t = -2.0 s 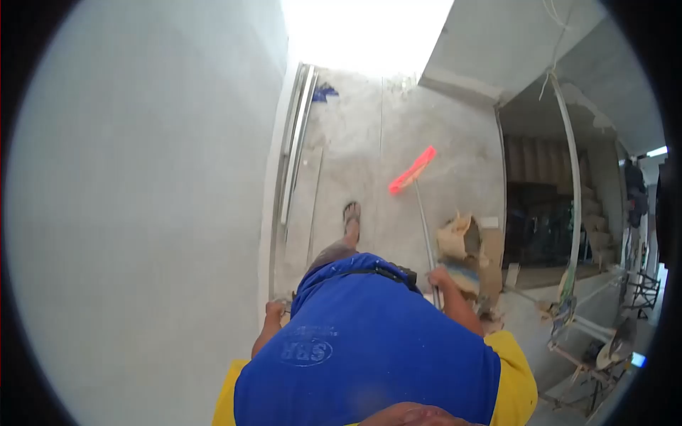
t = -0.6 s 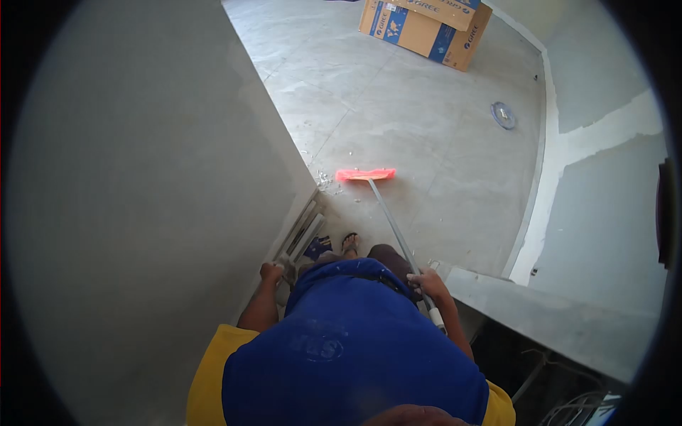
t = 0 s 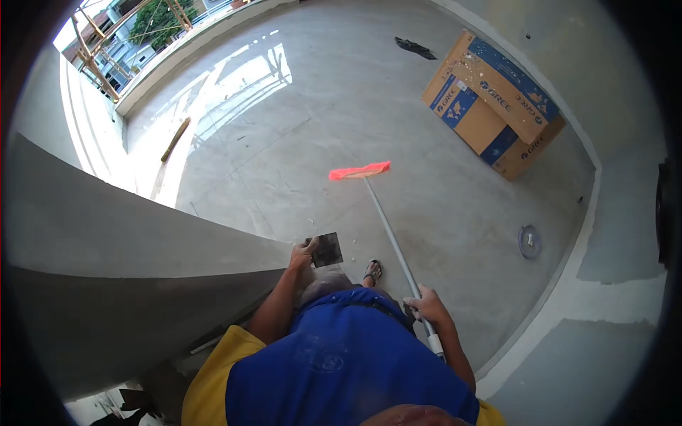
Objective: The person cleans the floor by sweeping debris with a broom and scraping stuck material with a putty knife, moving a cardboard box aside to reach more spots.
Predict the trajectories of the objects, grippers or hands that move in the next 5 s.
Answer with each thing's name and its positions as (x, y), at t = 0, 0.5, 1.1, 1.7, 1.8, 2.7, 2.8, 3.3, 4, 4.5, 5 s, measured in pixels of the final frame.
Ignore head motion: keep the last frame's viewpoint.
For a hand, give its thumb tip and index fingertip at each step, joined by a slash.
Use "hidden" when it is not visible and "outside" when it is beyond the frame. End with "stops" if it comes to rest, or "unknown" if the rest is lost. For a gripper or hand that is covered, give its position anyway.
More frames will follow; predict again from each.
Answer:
pink-bristled broom with grey handle: (386, 222) (330, 95) (288, 44) (256, 17) (248, 18) (197, 19) (192, 21) (162, 37) (141, 44) (133, 57) (133, 61)
flat metal scraper trowel: (325, 249) (287, 205) (299, 66) (261, 45) (255, 44) (205, 34) (200, 37) (170, 51) (146, 56) (135, 67) (134, 71)
left hand: (317, 236)/(321, 243) (268, 178)/(280, 183) (317, 55)/(310, 59) (258, 37)/(255, 45) (252, 37)/(249, 44) (202, 32)/(201, 38) (196, 37)/(195, 42) (167, 50)/(167, 54) (145, 55)/(144, 58) (137, 64)/(136, 67) (137, 67)/(136, 70)
right hand: (406, 299)/(412, 297) (365, 128)/(370, 130) (329, 39)/(329, 44) outside outside outside outside/(194, 2) (162, 19)/(163, 20) (141, 29)/(142, 30) (132, 45)/(133, 45) (132, 48)/(133, 49)

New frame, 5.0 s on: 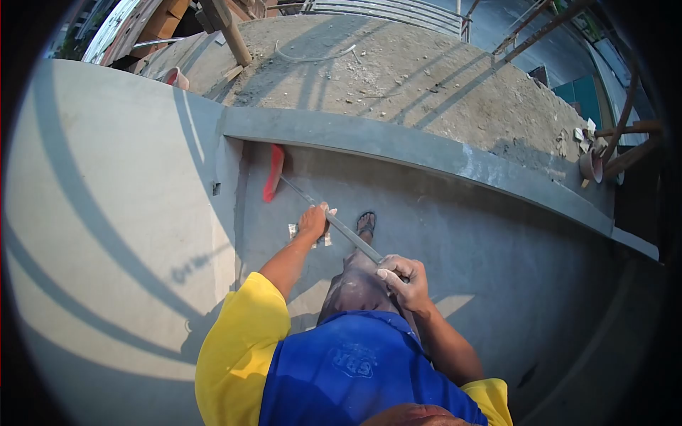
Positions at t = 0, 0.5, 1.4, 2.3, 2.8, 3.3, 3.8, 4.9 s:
pink-bristled broom with grey handle: (330, 217) (319, 222) (452, 309) (489, 327) (527, 316) (560, 328) (560, 351) (561, 357)
flat metal scraper trowel: (318, 236) (303, 235) (416, 298) (452, 311) (492, 305) (526, 315) (531, 336) (539, 331)
left hand: (334, 212)/(325, 211) (319, 211)/(310, 211) (441, 284)/(432, 278) (476, 300)/(467, 295) (511, 298)/(506, 295) (541, 316)/(539, 313) (541, 339)/(540, 337) (543, 346)/(541, 338)
right hand: (380, 273)/(382, 278) (359, 271)/(360, 273) (496, 364)/(491, 365) (523, 376)/(518, 377) (562, 363)/(558, 365) (581, 384)/(579, 385) (569, 401)/(569, 400) (572, 394)/(568, 394)

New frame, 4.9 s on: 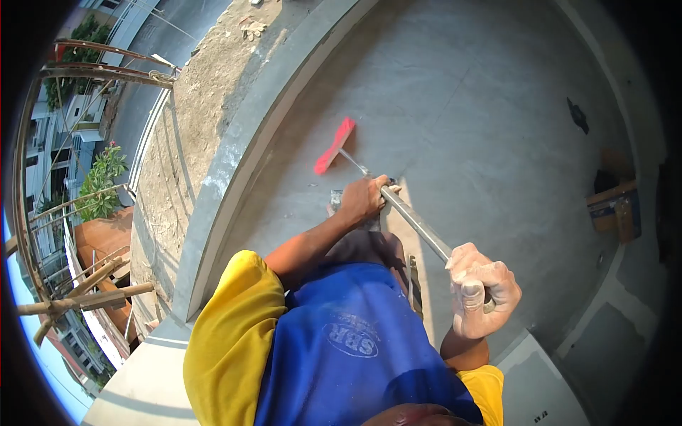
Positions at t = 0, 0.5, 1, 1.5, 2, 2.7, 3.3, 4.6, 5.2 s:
pink-bristled broom with grey handle: (390, 196) (365, 215) (472, 223) (530, 243) (583, 201) (588, 112) (541, 42) (569, 32) (582, 17)
flat metal scraper trowel: (343, 204) (332, 206) (412, 217) (484, 236) (535, 198) (554, 130) (506, 43) (543, 35) (557, 15)
left hand: (398, 191)/(384, 188) (374, 203)/(365, 199) (462, 204)/(446, 198) (507, 235)/(498, 232) (560, 200)/(549, 188) (575, 135)/(564, 134) (521, 48)/(512, 45) (555, 44)/(550, 42) (570, 26)/(565, 23)
right hand: (471, 280)/(464, 286) (398, 296)/(398, 302) (532, 334)/(532, 335) (581, 298)/(576, 301) (621, 279)/(619, 271) (620, 105)/(621, 107) (581, 64)/(579, 67) (602, 41)/(602, 42) unknown

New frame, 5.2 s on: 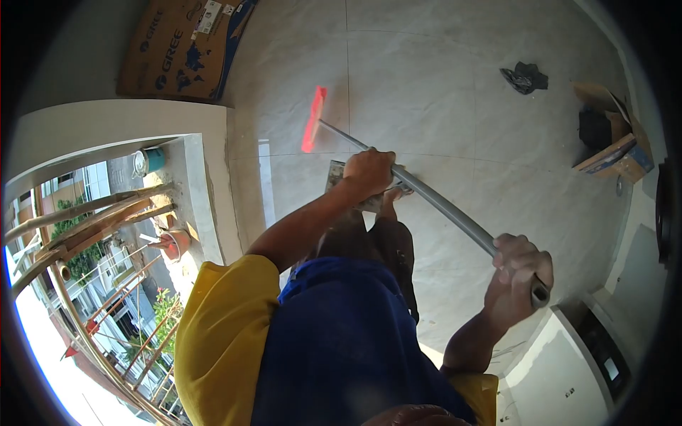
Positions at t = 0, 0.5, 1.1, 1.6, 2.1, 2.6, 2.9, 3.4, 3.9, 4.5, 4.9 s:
pink-bristled broom with grey handle: (401, 173) (485, 154) (456, 42) (361, 7) (295, 2) (353, 35) (497, 113) (593, 224) (552, 113) (628, 181) (601, 174)
flat metal scraper trowel: (351, 189) (440, 179) (416, 92) (327, 55) (279, 44) (323, 83) (450, 141) (547, 219) (507, 102) (592, 175) (571, 157)
left hand: (398, 168)/(385, 165) (471, 167)/(462, 163) (441, 72)/(437, 69) (370, 39)/(358, 46) (301, 21)/(294, 25) (362, 58)/(352, 67) (475, 132)/(470, 130) (566, 233)/(564, 229) (525, 111)/(516, 106) (604, 192)/(598, 184) (578, 169)/(575, 165)
right hand: (526, 264)/(516, 268) (574, 204)/(567, 208) (593, 71)/(587, 77) outside outside outside/(419, 6) (589, 139)/(584, 146) (640, 292)/(635, 290) (597, 161)/(592, 160) unknown

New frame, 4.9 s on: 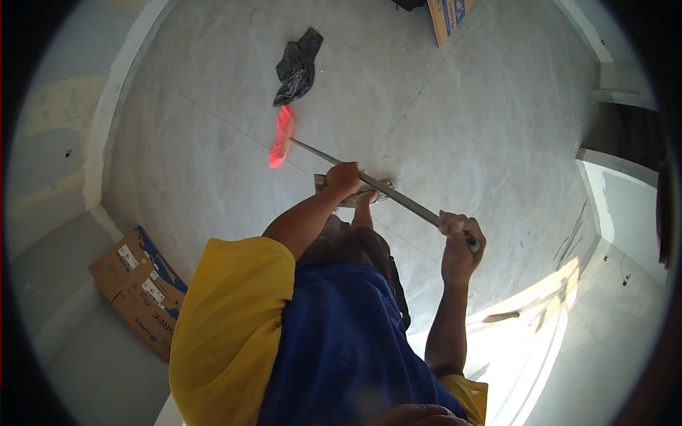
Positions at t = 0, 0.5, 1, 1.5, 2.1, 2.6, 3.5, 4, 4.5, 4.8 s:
pink-bristled broom with grey handle: (365, 178) (500, 89) (418, 3) (524, 9) (531, 39) (549, 273) (537, 197) (503, 277) (502, 212) (507, 208)
flat metal scraper trowel: (332, 192) (449, 122) (375, 22) (487, 46) (485, 76) (485, 246) (537, 159) (463, 215) (501, 169) (510, 168)
left hand: (362, 174)/(355, 174) (488, 105)/(476, 103) (400, 22)/(400, 22) (520, 49)/(510, 47) (512, 70)/(500, 71) (490, 282)/(489, 272) (522, 176)/(521, 172) (443, 252)/(440, 245) (479, 189)/(477, 187) (487, 184)/(485, 182)
right hand: (456, 221)/(451, 230) (631, 188)/(621, 199) (488, 15)/(481, 16) unknown

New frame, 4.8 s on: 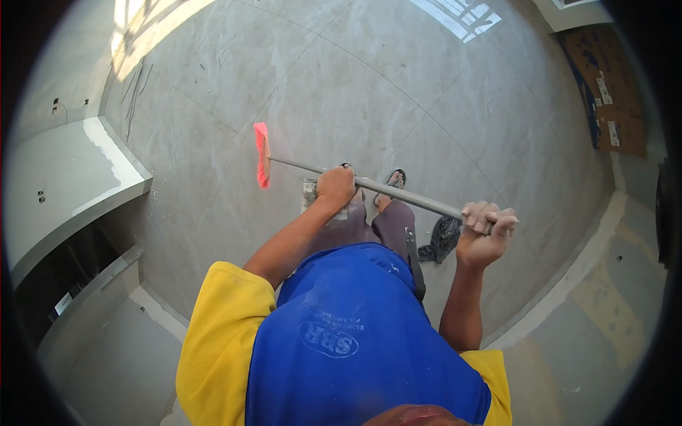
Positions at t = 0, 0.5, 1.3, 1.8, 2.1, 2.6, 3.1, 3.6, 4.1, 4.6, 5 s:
pink-bristled broom with grey handle: (360, 181) (517, 63) (336, 44) outside outside outside outside outside hidden outside outside
flat metal scraper trowel: (320, 200) (474, 90) (290, 100) outside (288, 11) outside outside outside outside outside outside
left hand: (350, 180)/(347, 179) (507, 81)/(505, 79) (314, 79)/(306, 82) outside outside outside outside outside unknown
right hand: (515, 219)/(493, 221) (619, 91)/(609, 105) (429, 1)/(429, 13) unknown

